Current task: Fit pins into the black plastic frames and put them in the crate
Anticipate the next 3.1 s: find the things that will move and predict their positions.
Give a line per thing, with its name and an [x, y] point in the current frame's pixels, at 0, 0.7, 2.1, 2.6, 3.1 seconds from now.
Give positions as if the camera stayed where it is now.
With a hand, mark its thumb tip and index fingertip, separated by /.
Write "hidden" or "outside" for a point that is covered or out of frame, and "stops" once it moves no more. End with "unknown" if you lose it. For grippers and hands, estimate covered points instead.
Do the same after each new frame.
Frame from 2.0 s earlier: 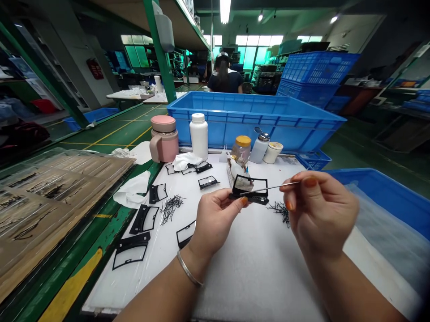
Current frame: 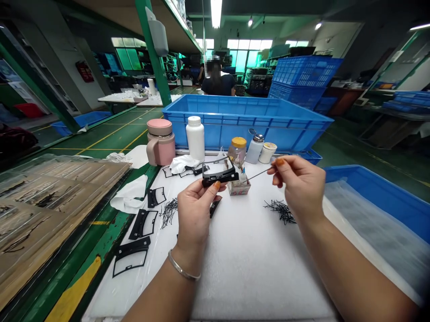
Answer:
black plastic frame: [220, 172] [246, 185] [261, 220] [251, 209] [251, 209]
left hand: [220, 181]/[220, 178] [232, 197]/[243, 187] [255, 205]/[253, 201] [245, 197]/[240, 193] [254, 208]/[242, 193]
right hand: [276, 159]/[272, 164] [265, 171]/[268, 193] [267, 210]/[279, 225] [262, 210]/[267, 223] [264, 210]/[270, 224]

